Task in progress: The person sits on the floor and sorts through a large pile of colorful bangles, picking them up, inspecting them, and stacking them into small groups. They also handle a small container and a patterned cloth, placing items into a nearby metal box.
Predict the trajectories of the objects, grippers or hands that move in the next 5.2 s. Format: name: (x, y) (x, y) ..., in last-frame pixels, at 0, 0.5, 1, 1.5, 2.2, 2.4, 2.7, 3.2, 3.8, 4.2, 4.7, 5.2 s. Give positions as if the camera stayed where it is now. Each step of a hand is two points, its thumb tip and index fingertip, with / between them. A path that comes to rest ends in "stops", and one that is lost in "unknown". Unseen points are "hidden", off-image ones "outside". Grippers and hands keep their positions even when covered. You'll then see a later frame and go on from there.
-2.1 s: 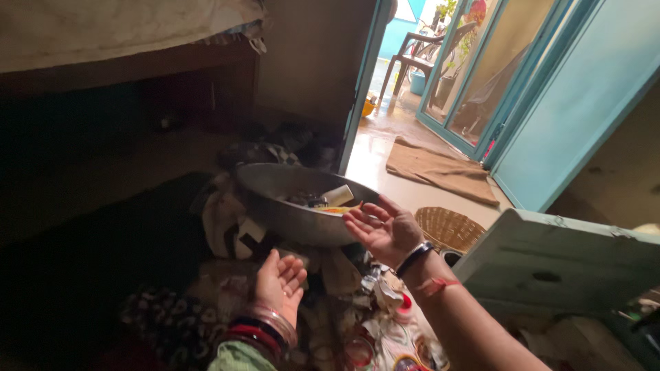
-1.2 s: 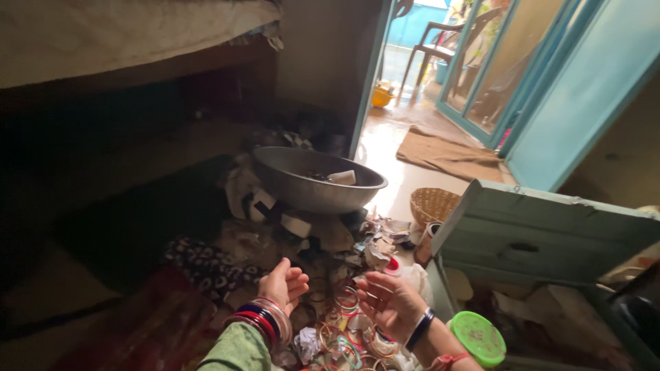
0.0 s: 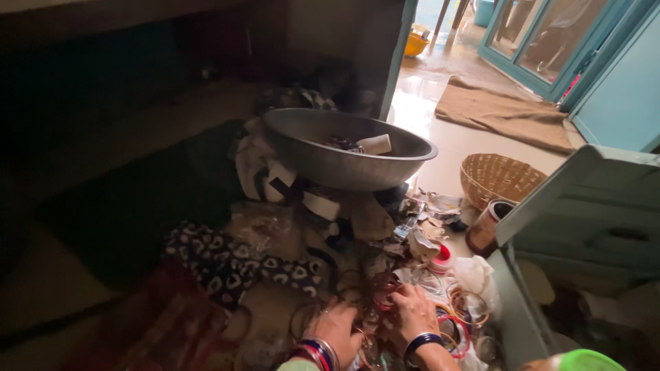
stack of multicolored bangles: hidden hidden (397, 292) (425, 303) (432, 313) (431, 312) (426, 313) (417, 308) (397, 316) (353, 305) (308, 312) (302, 317)
left hand: (361, 337)/(354, 312) (356, 338)/(349, 315) (388, 281)/(389, 275) (413, 272)/(426, 276) (429, 306)/(420, 283) (426, 305)/(417, 283) (418, 304)/(411, 284) (412, 303)/(404, 282) (386, 287)/(388, 281) (339, 277)/(350, 282) (307, 294)/(307, 281) (301, 296)/(304, 285)
right hand: (386, 323)/(389, 300) (394, 311)/(389, 296) (400, 308)/(395, 301) (438, 327)/(425, 320) (456, 339)/(440, 331) (454, 338)/(436, 331) (445, 337)/(425, 327) (434, 330)/(421, 325) (418, 335)/(415, 322) (417, 325)/(412, 317) (379, 302)/(374, 288) (374, 327)/(365, 314)

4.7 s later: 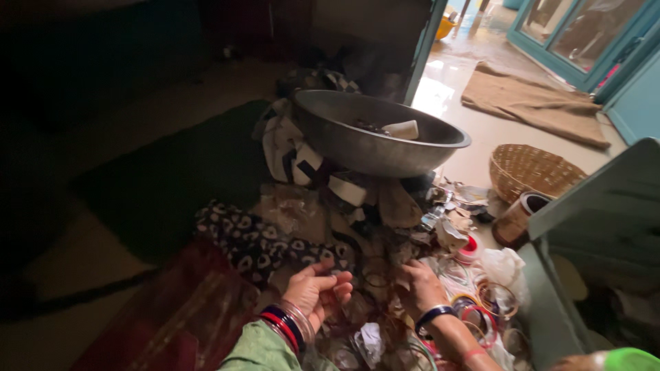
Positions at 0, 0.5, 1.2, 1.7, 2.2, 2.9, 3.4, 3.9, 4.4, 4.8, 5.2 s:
stack of multicolored bangles: (332, 294) (326, 298) (356, 305) (414, 311) (414, 325) (399, 349) (393, 337) (391, 332) (393, 334) (426, 330) (429, 317)
yellow bangle: (465, 307) (465, 307) (465, 307) (465, 307) (465, 307) (465, 307) (465, 307) (468, 299) (464, 304) (439, 306) (444, 312)
dark blue bangles: (467, 312) (467, 312) (467, 312) (467, 312) (467, 312) (467, 312) (467, 312) (470, 303) (469, 304) (443, 306) (449, 312)
left hand: (331, 276)/(331, 263) (326, 278)/(327, 267) (354, 275)/(355, 272) (398, 273)/(409, 279) (410, 297)/(398, 283) (399, 320)/(384, 304) (401, 313)/(385, 299) (398, 310)/(384, 295) (403, 312)/(390, 293) (429, 304)/(421, 291) (443, 312)/(421, 285)
right hand: (400, 288)/(395, 275) (394, 312)/(385, 299) (412, 304)/(415, 303) (440, 316)/(430, 312) (465, 309)/(452, 303) (414, 369)/(412, 355) (460, 321)/(466, 316) (451, 303)/(463, 309) (458, 314)/(465, 313) (447, 334)/(444, 326) (448, 341)/(447, 329)

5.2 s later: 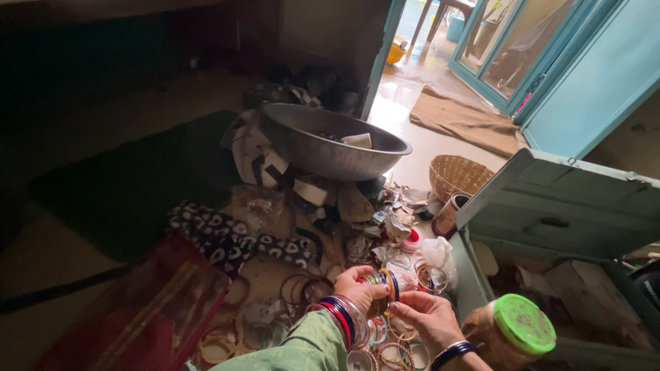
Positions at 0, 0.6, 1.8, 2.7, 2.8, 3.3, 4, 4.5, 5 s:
stack of multicolored bangles: (378, 292) (378, 290) (371, 299) (371, 315) (375, 321) (375, 314) (375, 312) (366, 287) (369, 287)
yellow bangle: (390, 286) (396, 283) hidden hidden hidden hidden hidden (372, 284) (377, 285)
dark blue bangles: (394, 286) (401, 282) (379, 299) (380, 310) (385, 316) (385, 309) (384, 307) (376, 284) (382, 287)
left hand: (389, 287)/(372, 268) (377, 286)/(364, 269) (374, 276)/(361, 268) (366, 283)/(378, 293) (375, 298)/(375, 293) (378, 304)/(374, 287) (378, 302)/(371, 288) (378, 302)/(366, 264) (377, 309)/(371, 264)
right hand: (393, 307)/(392, 300) (399, 304)/(398, 296) (399, 310)/(398, 300) (388, 321)/(386, 322) (385, 327)/(385, 328) (387, 324)/(386, 324) (387, 325)/(386, 324) (379, 323)/(374, 315) (399, 290)/(388, 291)

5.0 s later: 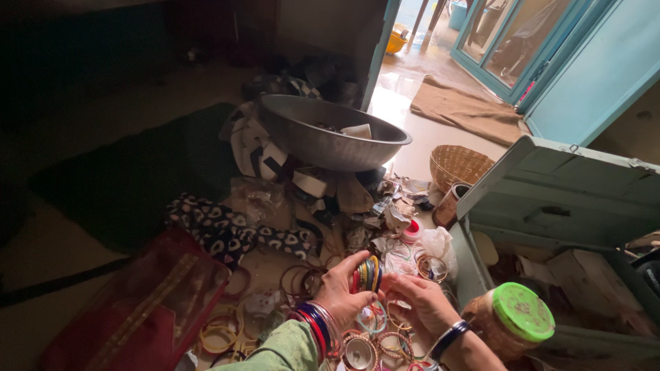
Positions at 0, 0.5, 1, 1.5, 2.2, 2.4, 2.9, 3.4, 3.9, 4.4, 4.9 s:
stack of multicolored bangles: (366, 276) (368, 281) (351, 278) hidden hidden hidden hidden (292, 289) (330, 306) (331, 294) (302, 292)
yellow bangle: (374, 274) (390, 282) (385, 286) (368, 277) (390, 274) (388, 273) (378, 176) (333, 126) hidden hidden hidden
dark blue bangles: (378, 275) (392, 286) (384, 288) (387, 280) (398, 289) (396, 288) (391, 188) (370, 145) (353, 283) (339, 289) hidden
left hand: (374, 297)/(368, 253) (378, 287)/(368, 260) (370, 274)/(366, 262) (369, 266)/(367, 266) (373, 265)/(368, 266) (372, 264)/(368, 266) (336, 247)/(335, 251) (293, 268)/(290, 264) (315, 264)/(327, 276) (325, 257)/(347, 273) (302, 278)/(293, 261)
right hand: (396, 278)/(386, 280) (401, 277)/(393, 279) (404, 285)/(392, 288) (406, 278)/(397, 282) (413, 272)/(403, 282) (412, 273)/(404, 281) (400, 173)/(393, 181) (378, 124)/(374, 131) (355, 291)/(356, 289) (373, 305)/(367, 287) (386, 330)/(386, 319)

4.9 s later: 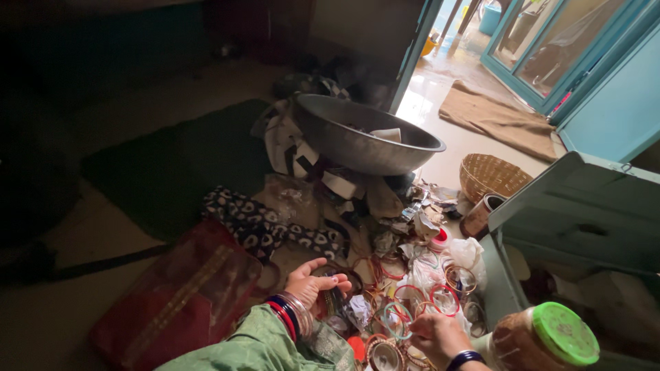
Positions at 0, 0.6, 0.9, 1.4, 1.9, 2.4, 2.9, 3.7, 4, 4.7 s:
stack of multicolored bangles: (332, 292) (337, 305) (355, 319) (392, 321) (406, 317) (405, 304) (379, 285) (372, 287) (402, 302) (448, 355)
light turquoise bangle: (396, 318) (396, 318) (412, 306) (424, 318) (430, 311) (429, 318) hidden hidden hidden (468, 351)
left hand: (334, 279)/(324, 261) (343, 287)/(342, 276) (365, 301)/(363, 287) (399, 285)/(393, 287) (421, 286)/(409, 285) (429, 298)/(410, 279) (402, 287)/(389, 273) (378, 275)/(372, 262) (413, 297)/(405, 277) (462, 350)/(450, 326)
right hand: (412, 337)/(413, 327) (400, 311)/(398, 306) (417, 311)/(417, 301) (428, 323)/(423, 311) (431, 336)/(428, 315) (442, 325)/(430, 318) (447, 278)/(443, 281) (409, 288)/(403, 287) (421, 314)/(418, 310) outside/(476, 369)

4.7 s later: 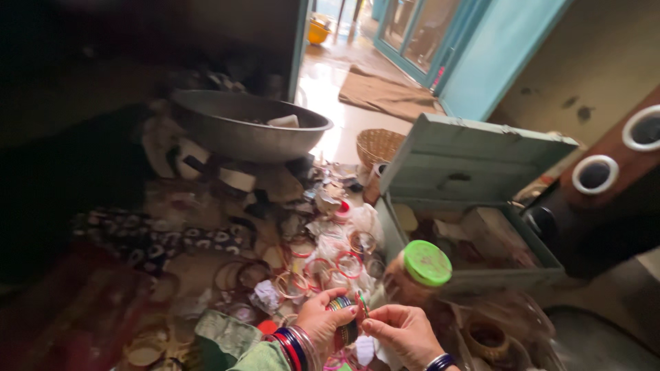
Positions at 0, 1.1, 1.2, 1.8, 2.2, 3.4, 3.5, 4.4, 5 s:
stack of multicolored bangles: (344, 316) (421, 350) (421, 350) (418, 354) (428, 358) (369, 336) (350, 319) (256, 302) (253, 289)
light turquoise bangle: (362, 307) (448, 347) (449, 349) (439, 359) (482, 352) (522, 294) (478, 265) hidden hidden
left hand: (353, 308)/(346, 290) (441, 357)/(432, 342) (441, 358)/(428, 340) (439, 367)/(433, 353) (450, 369)/(435, 345) (386, 340)/(371, 317) (366, 316)/(357, 296) (264, 288)/(259, 277) (232, 255)/(250, 265)
right hand: (369, 324)/(367, 321) outside outside outside outside (533, 300)/(537, 305) (497, 278)/(498, 278) (317, 277)/(325, 275) (307, 277)/(310, 274)

